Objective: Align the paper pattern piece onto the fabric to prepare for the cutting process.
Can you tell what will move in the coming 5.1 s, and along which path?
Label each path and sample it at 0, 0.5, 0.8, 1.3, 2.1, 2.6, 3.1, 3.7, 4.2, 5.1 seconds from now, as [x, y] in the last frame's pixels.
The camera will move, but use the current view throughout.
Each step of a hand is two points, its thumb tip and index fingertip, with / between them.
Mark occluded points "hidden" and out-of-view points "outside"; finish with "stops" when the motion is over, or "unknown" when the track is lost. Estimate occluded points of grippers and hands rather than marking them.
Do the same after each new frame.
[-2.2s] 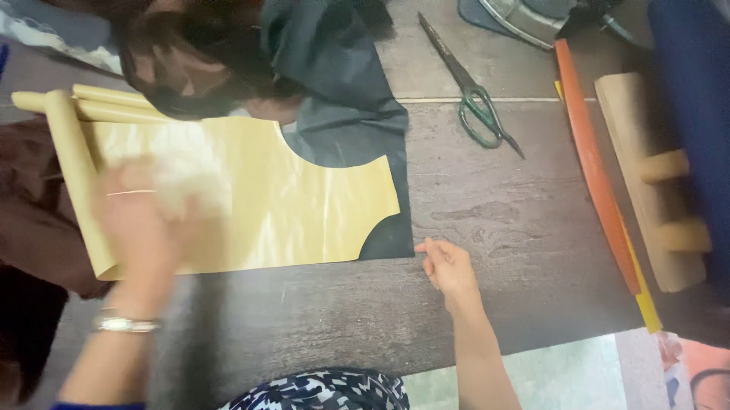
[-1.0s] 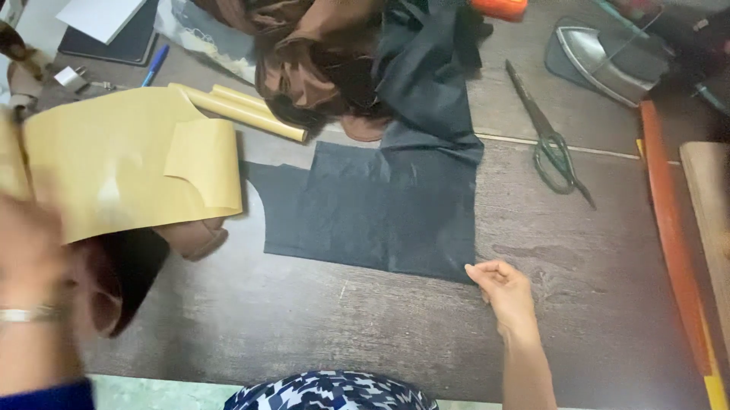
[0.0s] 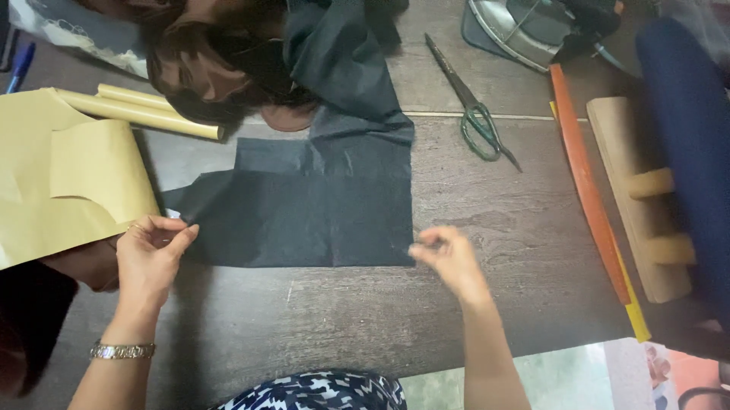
left hand: [195, 226]/[184, 229] [194, 226]/[186, 221] [193, 228]/[190, 223] [196, 231]/[205, 224] [200, 227]/[202, 213] [195, 231]/[197, 203] [193, 235]/[181, 201] [200, 266]/[200, 239] [195, 249]/[193, 226] [180, 253]/[179, 220]
right hand: [412, 247]/[417, 239] [404, 190]/[409, 182] [406, 191]/[409, 190] [412, 202]/[418, 204] [412, 224]/[413, 215] [435, 198]/[419, 202] [439, 220]/[436, 201] [420, 260]/[423, 230] [435, 230]/[436, 229] [417, 241]/[418, 236]

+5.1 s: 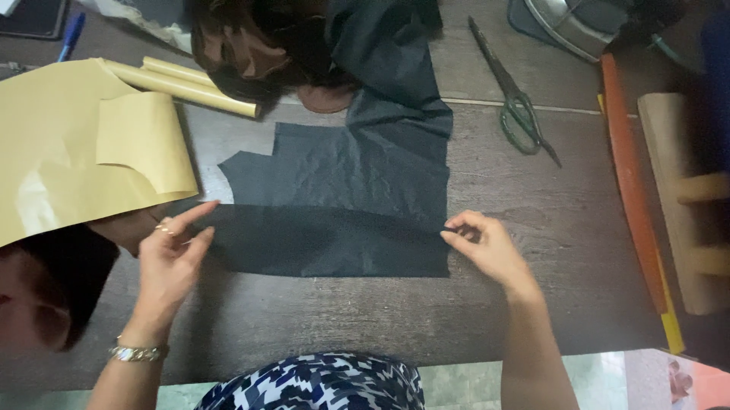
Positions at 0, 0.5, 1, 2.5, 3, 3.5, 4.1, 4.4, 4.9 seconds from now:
left hand: [210, 231]/[210, 199] [218, 211]/[222, 188] [219, 211]/[221, 189] [213, 216]/[221, 194] [203, 219]/[215, 193] [207, 216]/[217, 191] [211, 211]/[214, 192] [209, 213]/[211, 192] [217, 223]/[221, 207]
right hand: [443, 236]/[445, 231] [437, 205]/[448, 211] [440, 211]/[445, 207] [450, 199]/[449, 205] [452, 206]/[452, 206] [448, 201]/[449, 205] [459, 198]/[455, 198] [465, 197]/[458, 195] [454, 235]/[454, 238]

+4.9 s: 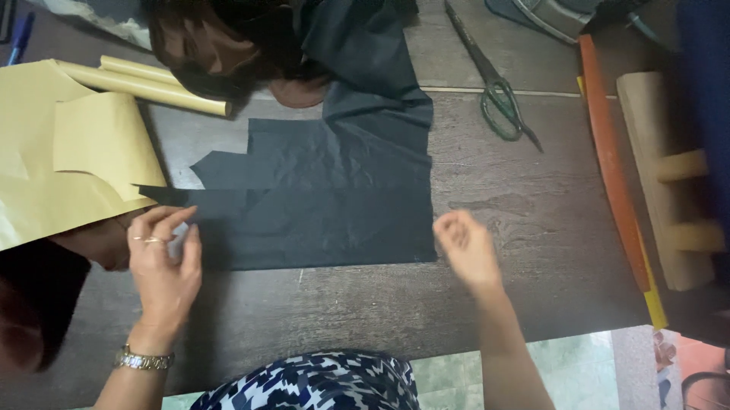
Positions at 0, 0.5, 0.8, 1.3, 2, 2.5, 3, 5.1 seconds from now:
yellow paper pattern piece: [64, 151] [64, 151] [64, 151] [64, 151] [64, 151] [64, 151] [64, 151] [37, 193]
left hand: [190, 227]/[193, 210] [230, 221]/[237, 208] [218, 222]/[226, 210] [294, 225]/[293, 196] [335, 233]/[335, 195] [342, 228]/[338, 193] [340, 240]/[333, 197] [258, 229]/[253, 211]
right hand: [438, 225]/[438, 229] [424, 271]/[424, 266] [443, 264]/[441, 258] [390, 213]/[407, 178] [382, 222]/[394, 192] [429, 204]/[444, 174] [381, 216]/[389, 186] [364, 209]/[319, 200]

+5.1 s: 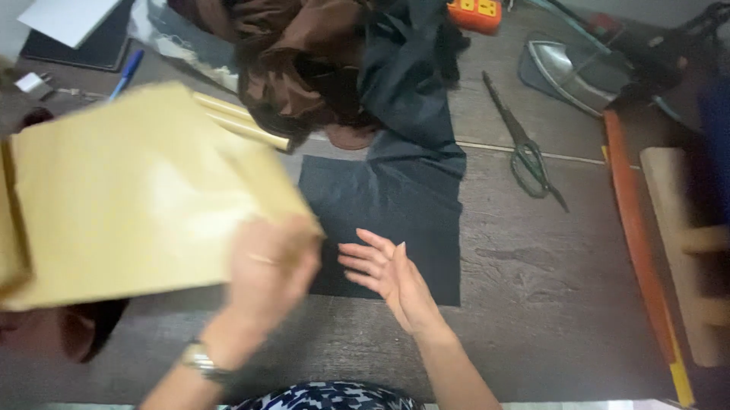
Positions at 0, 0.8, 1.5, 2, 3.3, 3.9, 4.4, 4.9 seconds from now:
yellow paper pattern piece: [148, 199] [237, 252] [222, 255] [270, 220] [278, 227] stops
left hand: [311, 250]/[310, 234] [174, 267]/[92, 237] [122, 282]/[93, 240] [156, 225]/[135, 195] [176, 228]/[167, 215] [177, 228]/[168, 216] [174, 230]/[164, 218] [173, 231]/[163, 210]
right hand: [405, 243]/[361, 231] [365, 254]/[396, 204] [391, 242]/[393, 234] [446, 242]/[457, 249] [443, 245]/[463, 234] [448, 233]/[445, 240] [429, 268]/[436, 242] [431, 270]/[436, 244]

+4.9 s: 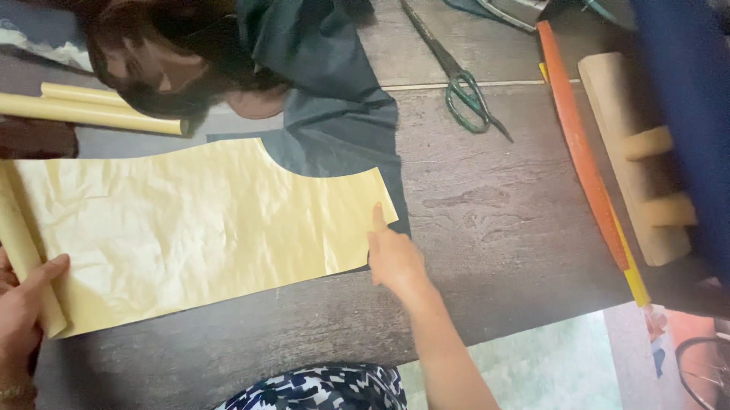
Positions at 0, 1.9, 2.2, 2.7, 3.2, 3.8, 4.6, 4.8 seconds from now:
yellow paper pattern piece: [192, 230] outside outside stops
dark grey fabric: [333, 134] [312, 165] [309, 167] [309, 167] [303, 168] [298, 170] [297, 170] [303, 167]
left hand: [64, 258]/[45, 236] [18, 260]/[6, 243] [165, 231]/[156, 211] [173, 241]/[167, 235] [173, 269]/[170, 265] [151, 295]/[137, 294] [126, 284]/[119, 277] [125, 283]/[126, 270]
right hand: [373, 237]/[377, 207] [406, 197]/[406, 189] [405, 194]/[406, 193] [408, 199]/[407, 185] [384, 203]/[381, 176] [352, 224]/[340, 204] [417, 259]/[416, 264] [416, 256]/[418, 260]

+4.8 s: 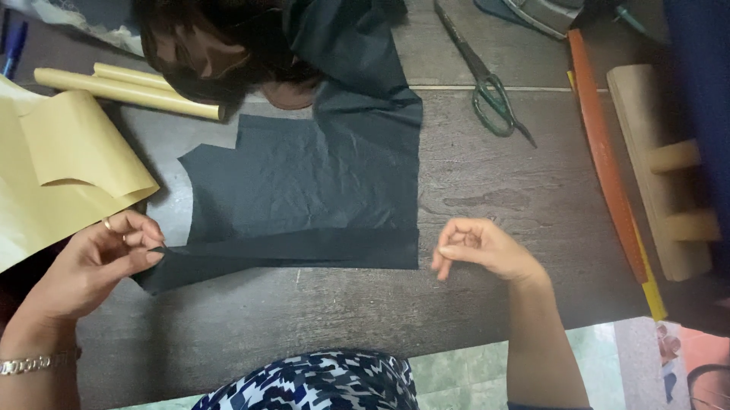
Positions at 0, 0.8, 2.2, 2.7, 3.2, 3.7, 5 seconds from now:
left hand: [157, 256]/[159, 244] [203, 216]/[203, 216] [196, 204]/[206, 199] [190, 294]/[200, 293] [201, 261]/[206, 260] [212, 222]/[213, 222] [208, 207]/[204, 212]
right hand: [437, 251]/[437, 254] [411, 166]/[416, 166] [426, 220]/[422, 216] [454, 253]/[452, 254] [437, 229]/[434, 227] [430, 201]/[426, 199] [430, 192]/[436, 199]

